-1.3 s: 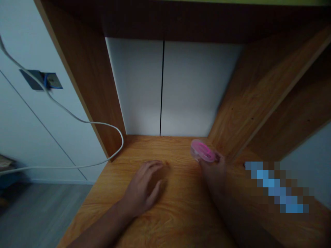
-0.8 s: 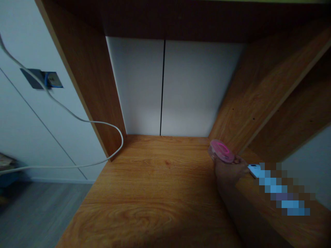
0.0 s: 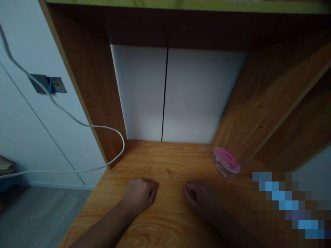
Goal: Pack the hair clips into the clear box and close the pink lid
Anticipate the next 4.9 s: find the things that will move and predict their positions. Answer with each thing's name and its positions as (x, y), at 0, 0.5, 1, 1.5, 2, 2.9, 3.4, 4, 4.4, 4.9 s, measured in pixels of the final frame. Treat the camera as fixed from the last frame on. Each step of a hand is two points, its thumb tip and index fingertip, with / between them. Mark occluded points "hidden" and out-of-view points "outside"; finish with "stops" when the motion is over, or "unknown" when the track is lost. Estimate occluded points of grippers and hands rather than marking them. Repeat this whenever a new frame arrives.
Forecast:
clear plastic box with hinged lid: (226, 163) (226, 163) (226, 163) (226, 163) (225, 162) (167, 184) (168, 186) (171, 187) (170, 188) (166, 186)
pink oval inner lid: (227, 160) (227, 160) (227, 160) (227, 160) (226, 160) (167, 181) (168, 185) (170, 186) (170, 187) (165, 183)
left hand: (153, 187)/(151, 196) (153, 188)/(152, 197) (153, 189)/(152, 198) (153, 189)/(152, 198) (153, 190)/(152, 199) (167, 196)/(160, 163) (170, 204)/(169, 172) (171, 204)/(170, 175) (172, 205)/(171, 174) (167, 202)/(160, 164)
right hand: (185, 189)/(193, 200) (184, 199)/(191, 207) (183, 196)/(192, 205) (198, 170)/(201, 171) (222, 164)/(235, 162) (180, 190)/(177, 174) (177, 196)/(174, 173) (180, 197)/(174, 174) (184, 200)/(172, 175) (178, 197)/(174, 178)

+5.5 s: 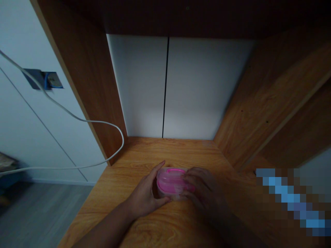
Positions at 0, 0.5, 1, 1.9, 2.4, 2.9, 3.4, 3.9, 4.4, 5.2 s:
pink oval inner lid: (173, 183) (174, 182) (174, 181) (173, 181) (141, 161) (129, 160) (129, 160) (137, 153) (128, 152) (129, 158)
small dark ring: hidden (186, 180) (185, 178) (184, 179) (150, 166) (137, 167) (134, 169) (136, 173) stops
left hand: (170, 200)/(165, 162) (171, 198)/(154, 155) (167, 198)/(163, 161) (170, 195)/(168, 168) (129, 153)/(142, 151) (121, 152)/(127, 147) (127, 152)/(127, 146) (140, 155)/(133, 146) (136, 154)/(124, 145) (158, 197)/(154, 191)
right hand: (184, 190)/(182, 179) (188, 179)/(188, 161) (181, 192)/(181, 166) (180, 193)/(181, 169) (178, 197)/(177, 191) (180, 190)/(180, 187) (181, 188)/(180, 185) (180, 189)/(180, 187) stops

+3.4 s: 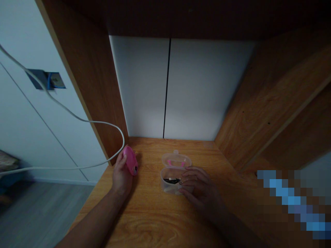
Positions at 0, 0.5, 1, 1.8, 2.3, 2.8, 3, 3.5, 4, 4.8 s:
pink oval inner lid: (131, 161) (139, 154) (131, 153) (132, 159) stops
left hand: (128, 153)/(129, 146) (142, 155)/(134, 147) (138, 154)/(126, 145) (159, 198)/(155, 191) (147, 186)/(148, 188) (137, 174)/(143, 168) (138, 174)/(142, 168) (138, 173)/(142, 172) (136, 182)/(142, 186) (148, 178)/(147, 185)
right hand: (182, 189)/(181, 186) (181, 190)/(182, 187) (182, 189)/(182, 187) (184, 191)/(182, 188) (184, 191)/(182, 189) (183, 190)/(182, 188) (184, 191)/(182, 189) (184, 191)/(182, 189) (183, 191)/(182, 189) (190, 176)/(192, 168)

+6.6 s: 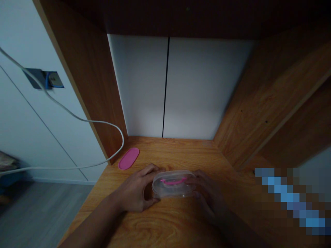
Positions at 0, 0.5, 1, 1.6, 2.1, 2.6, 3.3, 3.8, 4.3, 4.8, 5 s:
clear plastic box with hinged lid: (174, 185) (176, 190) (179, 180) (170, 172) (171, 175) (170, 169) stops
slim metal hair clip: hidden hidden (166, 210) (166, 210) (166, 210) (166, 210) (166, 211) (170, 205) (175, 191) (170, 183) (174, 188)
slim metal hair clip: hidden hidden (181, 196) (181, 196) (181, 196) (181, 196) (181, 197) (181, 197) (185, 197) (183, 190) (183, 189)
left hand: (156, 201)/(169, 178) (161, 203)/(171, 178) (160, 193)/(165, 169) (157, 174)/(160, 165) (155, 172)/(157, 165) (153, 175)/(154, 174) (160, 210)/(161, 213) (162, 207)/(160, 207) (172, 195)/(168, 195) (171, 188)/(170, 189) (173, 193)/(172, 193)
right hand: (193, 191)/(185, 181) (199, 198)/(190, 190) (199, 191)/(193, 180) (183, 185)/(183, 166) (184, 183)/(180, 169) (189, 179)/(185, 169) (181, 199)/(181, 202) (182, 200)/(179, 199) (180, 202)/(181, 202) (180, 192)/(178, 191) (178, 191)/(179, 189)

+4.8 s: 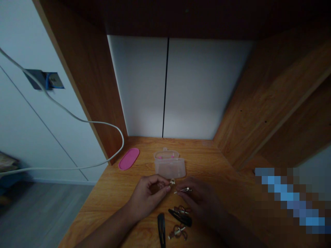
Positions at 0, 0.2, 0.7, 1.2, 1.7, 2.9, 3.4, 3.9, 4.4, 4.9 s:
slim metal hair clip: (170, 183) (174, 188) (174, 183) (175, 184) (173, 184) (169, 180) (171, 183) (169, 180) (172, 183) (165, 174)
slim metal hair clip: (183, 190) (183, 189) (179, 181) (178, 185) (180, 186) (180, 185) (183, 189) (182, 187) (179, 186) (169, 174)
left hand: (171, 188)/(170, 189) (173, 192)/(172, 193) (174, 193)/(173, 187) (174, 192)/(171, 193) (171, 192)/(174, 192) (172, 185)/(172, 185) (177, 190)/(175, 189) (170, 179)/(177, 183) (178, 187)/(182, 192) (169, 181)/(169, 176)
right hand: (180, 192)/(178, 191) (179, 191)/(180, 189) (178, 189)/(179, 180) (177, 190)/(176, 178) (176, 189)/(171, 184) (181, 187)/(186, 168) (185, 183)/(189, 163) (183, 184)/(186, 167) (181, 185)/(183, 170) (184, 177)/(185, 160)

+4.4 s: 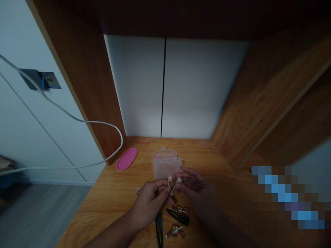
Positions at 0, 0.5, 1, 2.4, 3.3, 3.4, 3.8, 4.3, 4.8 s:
clear plastic box with hinged lid: (168, 167) (169, 168) (166, 174) (169, 172) stops
slim metal hair clip: (170, 183) (162, 174) (156, 165) (169, 172) stops
slim metal hair clip: (176, 185) (166, 174) (158, 166) (170, 181) (169, 181) (169, 181) (169, 181) (169, 181) hidden
black snap hair clip: (159, 230) (159, 230) (159, 230) (159, 230) (165, 211) (166, 213) (162, 211) stops
gold bow hair clip: (180, 209) (180, 209) (180, 209) (180, 209) (184, 205) (181, 203) (174, 204) (165, 195) (165, 180)
left hand: (175, 186)/(179, 192) (166, 180)/(166, 175) (154, 169)/(154, 169) (160, 188)/(167, 178) (159, 205)/(159, 204) (163, 206)/(161, 204) (172, 212)/(171, 207) (165, 196)/(163, 199) (163, 184)/(162, 172)
right hand: (178, 184)/(180, 170) (182, 177)/(182, 160) (180, 180)/(179, 178) (186, 179)/(183, 177) (178, 208)/(177, 206) (178, 206)/(177, 205) (172, 209)/(176, 209) (171, 246)/(177, 229) (171, 236)/(171, 233)

